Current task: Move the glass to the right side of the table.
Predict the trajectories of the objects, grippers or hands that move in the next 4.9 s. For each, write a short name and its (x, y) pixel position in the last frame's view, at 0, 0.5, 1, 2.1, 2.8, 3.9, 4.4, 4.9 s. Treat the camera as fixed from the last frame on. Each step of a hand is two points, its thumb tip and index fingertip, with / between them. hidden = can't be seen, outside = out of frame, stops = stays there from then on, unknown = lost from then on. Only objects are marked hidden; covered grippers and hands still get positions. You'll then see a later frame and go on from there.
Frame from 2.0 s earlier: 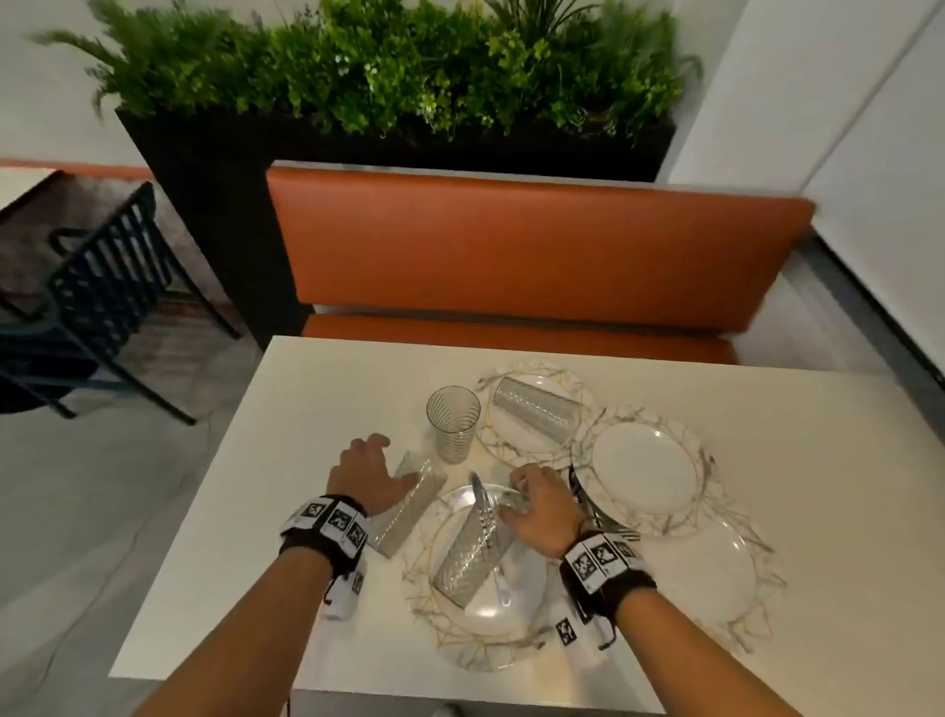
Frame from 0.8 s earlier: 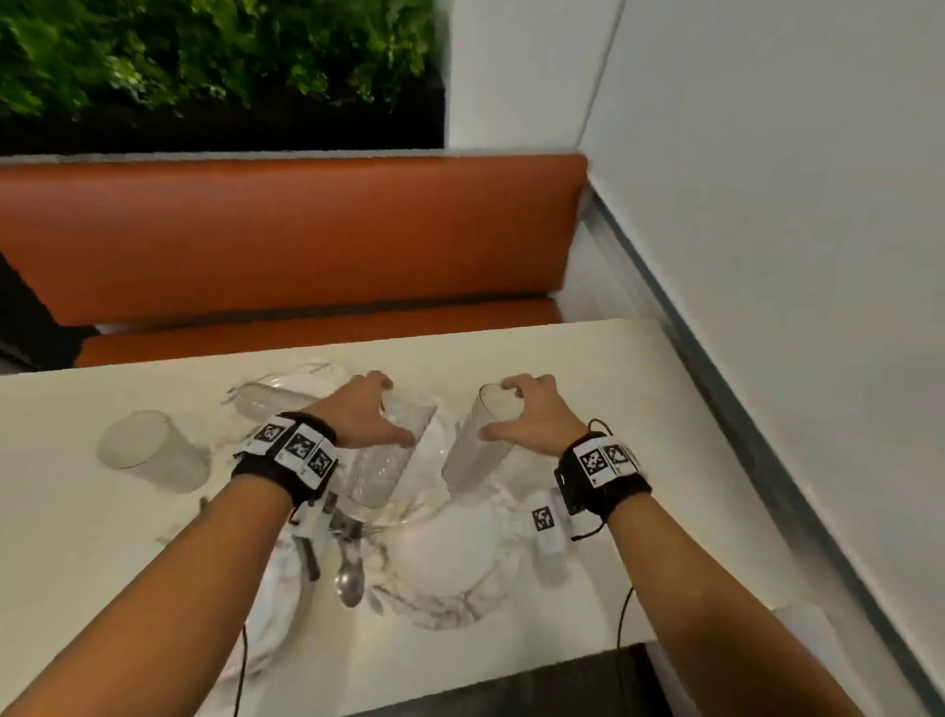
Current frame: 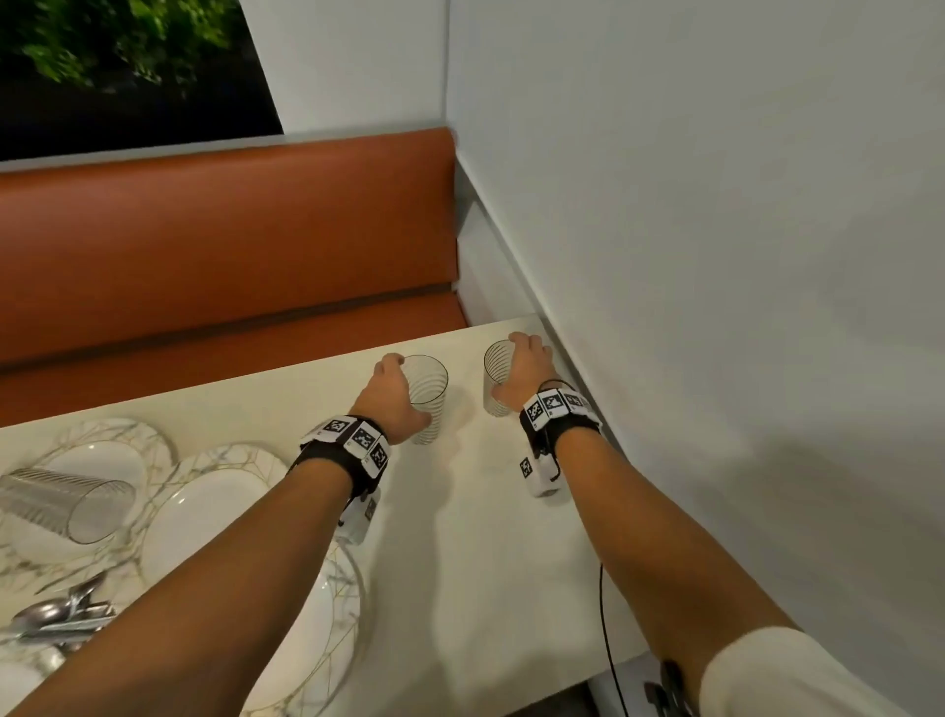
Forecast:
clear ribbed glass: (424, 395) (473, 367) (481, 363) stops
clear ribbed glass: (499, 375) (520, 353) (527, 344) stops
clear ribbed glass: hidden hidden hidden hidden outside (479, 428) (493, 401) (498, 401)
clear ribbed glass: (66, 504) (66, 504) (66, 504) (58, 503) (84, 482) (541, 422) (544, 400) (546, 398)
left hand: (431, 420)/(399, 362) (479, 391)/(451, 343) (491, 388)/(451, 325) outside outside (498, 458)/(457, 403) (511, 428)/(472, 377) (522, 438)/(472, 379)
right hand: (493, 396)/(512, 342) (508, 365)/(546, 312) (520, 353)/(551, 318) (26, 541)/(34, 514) (19, 524)/(58, 461) (516, 438)/(559, 394) (526, 411)/(564, 370) (529, 416)/(564, 367)

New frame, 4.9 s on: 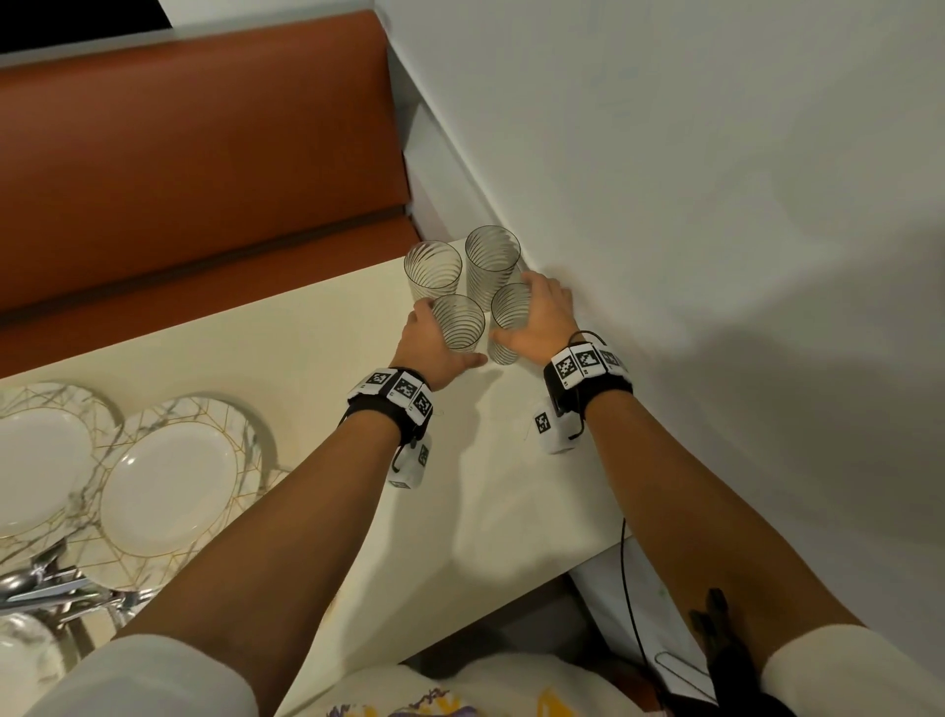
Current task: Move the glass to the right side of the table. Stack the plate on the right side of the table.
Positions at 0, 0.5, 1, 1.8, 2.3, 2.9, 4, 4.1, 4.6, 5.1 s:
white marbled plate with gold lines: (170, 488) (170, 488) (170, 488) (74, 469) (1, 499) outside (87, 505) (70, 505) outside outside
white marbled plate with gold lines: (308, 553) (308, 553) (308, 553) (308, 553) (308, 553) (327, 516) (209, 472) (192, 472) hidden hidden
left hand: (485, 358)/(428, 303) (329, 390)/(326, 379) (35, 530)/(47, 514) outside outside outside outside outside outside outside
right hand: (490, 335)/(525, 280) (393, 335)/(383, 323) (234, 477)/(271, 439) (181, 410)/(174, 412) (289, 497)/(300, 475) (340, 516)/(350, 497) (219, 469)/(230, 448) (202, 469)/(216, 446) (56, 429)/(65, 410) (67, 463)/(112, 441)

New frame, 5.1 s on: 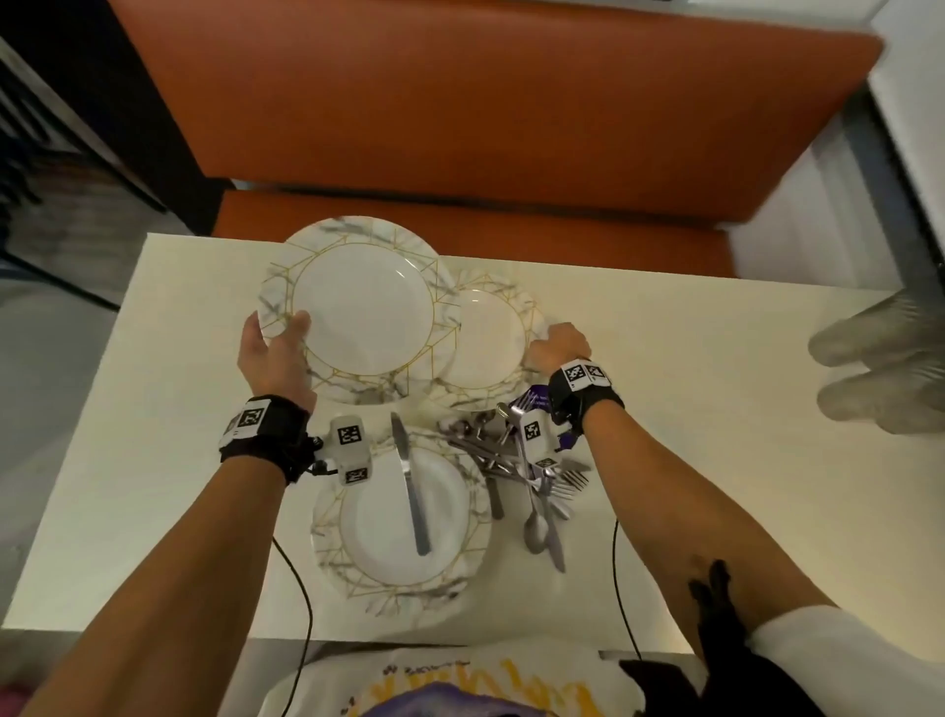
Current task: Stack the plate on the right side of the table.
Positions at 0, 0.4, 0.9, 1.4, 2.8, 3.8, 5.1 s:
white marbled plate with gold lines: (362, 309) (325, 303) (340, 306) (333, 339) hidden hidden hidden
white marbled plate with gold lines: (481, 339) (437, 326) (462, 301) (372, 361) (298, 480) (208, 455) hidden
white marbled plate with gold lines: (403, 517) (403, 517) (403, 517) (403, 517) (408, 514) (481, 506) (589, 435)
left hand: (309, 312)/(266, 313) (275, 304)/(261, 291) (285, 293)/(264, 281) (324, 325)/(310, 317) (271, 420)/(252, 396) (257, 369)/(235, 337) (544, 399)/(535, 374)
right hand: (529, 351)/(542, 346) (530, 324)/(532, 339) (607, 287)/(612, 270) (528, 333)/(530, 321) (476, 523)/(496, 532) (576, 486)/(570, 488) (664, 442)/(680, 425)

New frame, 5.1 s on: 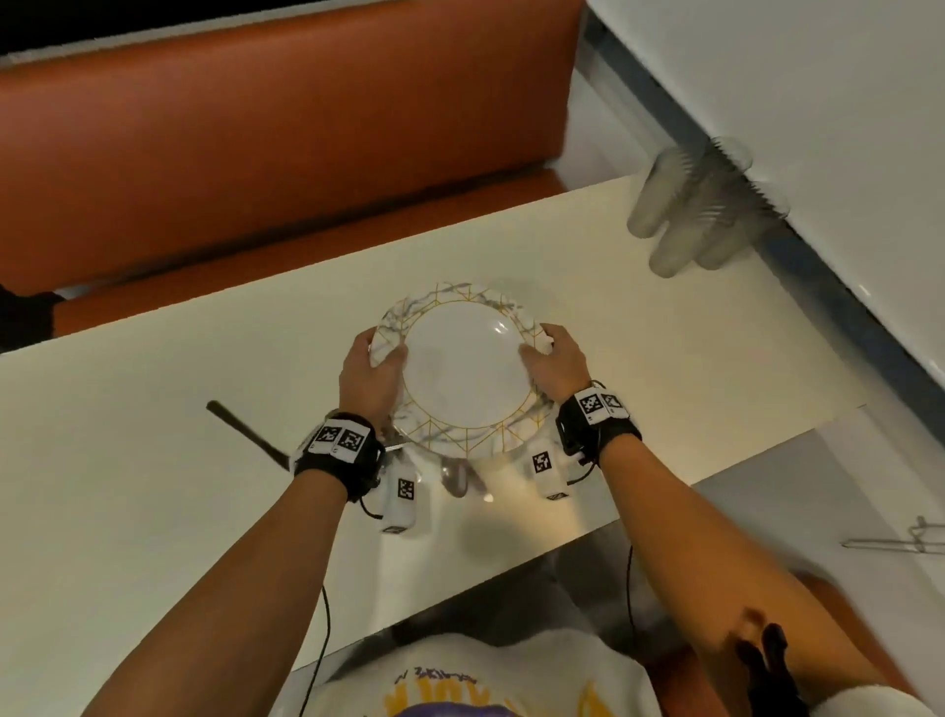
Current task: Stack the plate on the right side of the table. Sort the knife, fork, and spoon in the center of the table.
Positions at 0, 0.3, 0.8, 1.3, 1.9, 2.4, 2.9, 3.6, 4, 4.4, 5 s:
white marbled plate with gold lines: (462, 365) (595, 352) (685, 342) (713, 334) (724, 333) stops
silver table knife: hidden hidden hidden hidden hidden (416, 411) (416, 411) (430, 376) (422, 326) (360, 285) (285, 335)
left hand: (402, 347)/(391, 330) (550, 332)/(521, 327) (655, 326)/(612, 319) (671, 321)/(645, 313) (463, 366)/(472, 361) (340, 412)/(343, 412) (357, 392)/(363, 393) (372, 401)/(384, 397) (378, 354)/(384, 346) (369, 325)/(385, 334) (302, 369)/(317, 384)
right hand: (526, 343)/(538, 326) (649, 341)/(665, 324) (741, 331)/(758, 316) (771, 327)/(787, 312) (562, 346)/(547, 347) (463, 406)/(461, 400) (468, 402)/(466, 401) (479, 351)/(478, 356) (448, 282)/(449, 295) (370, 254)/(374, 266) (284, 320)/(296, 327)

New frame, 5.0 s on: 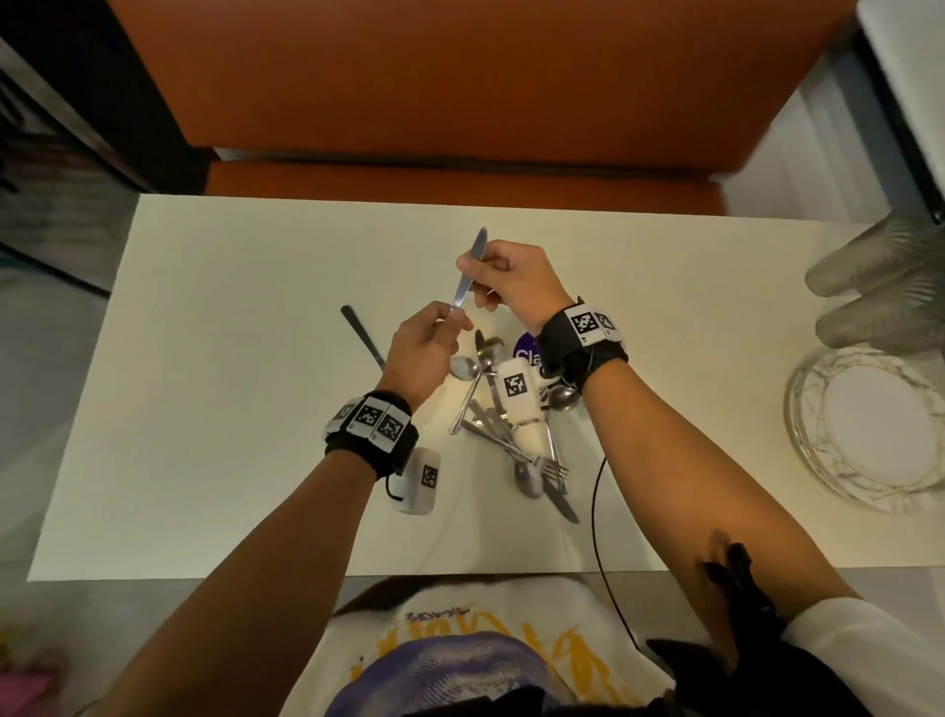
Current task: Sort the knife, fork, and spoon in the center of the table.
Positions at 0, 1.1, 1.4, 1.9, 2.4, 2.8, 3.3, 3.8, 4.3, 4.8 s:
silver table knife: (365, 337) (369, 348) (381, 342) (429, 299) (443, 303) (448, 304) (479, 318) (545, 380) (561, 402) (551, 383)
silver table knife: (467, 278) (308, 301) (323, 290) (413, 283) (431, 308) (438, 310) (477, 323) (552, 388) (574, 413) (563, 393)
silver table knife: (546, 486) (546, 486) (546, 486) (546, 486) (546, 486) (546, 486) (546, 486) (546, 486) (554, 481) (581, 464)
left hand: (457, 313)/(466, 332) (310, 336)/(333, 340) (319, 322)/(341, 325) (409, 314)/(419, 334) (416, 326)/(436, 349) (423, 332)/(442, 351) (450, 354)/(460, 373) (538, 424)/(520, 425) (542, 469)/(532, 442) (530, 440)/(521, 426)
right hand: (461, 261)/(464, 270) (393, 378)/(404, 371) (397, 376)/(385, 370) (423, 297)/(411, 313) (446, 275)/(459, 303) (448, 276)/(454, 277) (507, 276)/(498, 279) (583, 468)/(571, 459) (558, 497)/(571, 497) (624, 493)/(621, 485)

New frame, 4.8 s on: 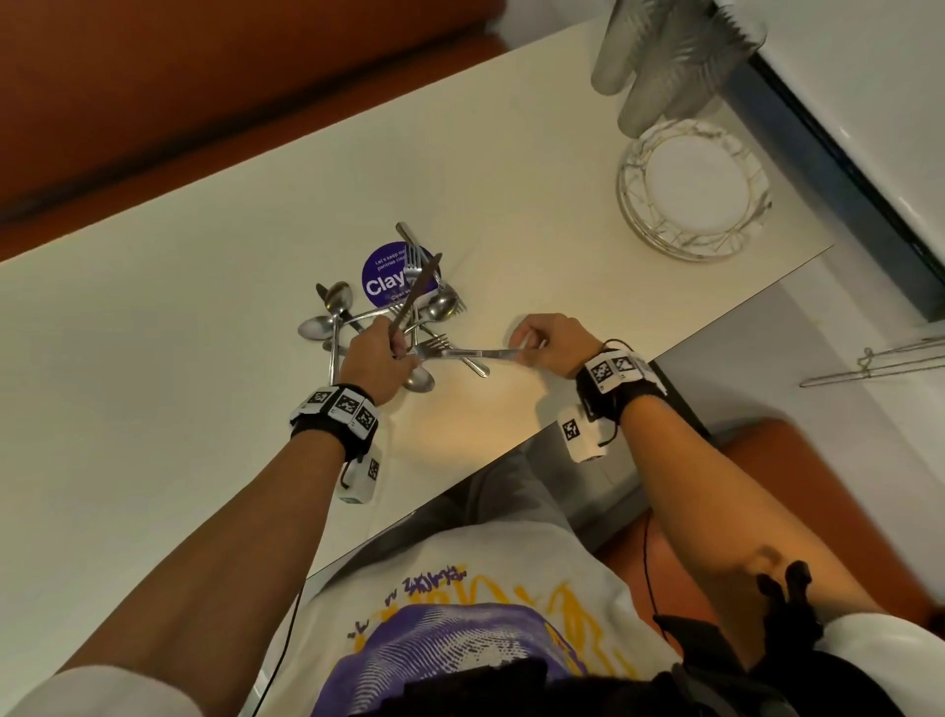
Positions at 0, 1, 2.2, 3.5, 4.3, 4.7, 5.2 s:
silver table knife: (413, 296) (404, 217) (341, 221) (254, 302) (249, 294) (247, 288) (247, 281)
silver table knife: (413, 296) (404, 217) (341, 221) (254, 302) (249, 294) (247, 288) (247, 281)
silver table knife: (478, 353) (416, 217) (346, 222) (259, 304) (255, 296) (254, 290) (254, 283)
silver table knife: (344, 312) (344, 312) (344, 312) (344, 312) (330, 299) (335, 285) (330, 282)
left hand: (417, 357)/(401, 349) (391, 250)/(412, 269) (329, 267)/(347, 274) (262, 344)/(280, 345) (255, 331)/(274, 335) (257, 327)/(275, 330) (252, 322)/(275, 322)
right hand: (520, 355)/(515, 350) (425, 137)/(441, 178) (353, 150)/(345, 164) (349, 313)/(343, 315) (339, 308)/(350, 301) (340, 300)/(354, 280) (336, 295)/(351, 286)

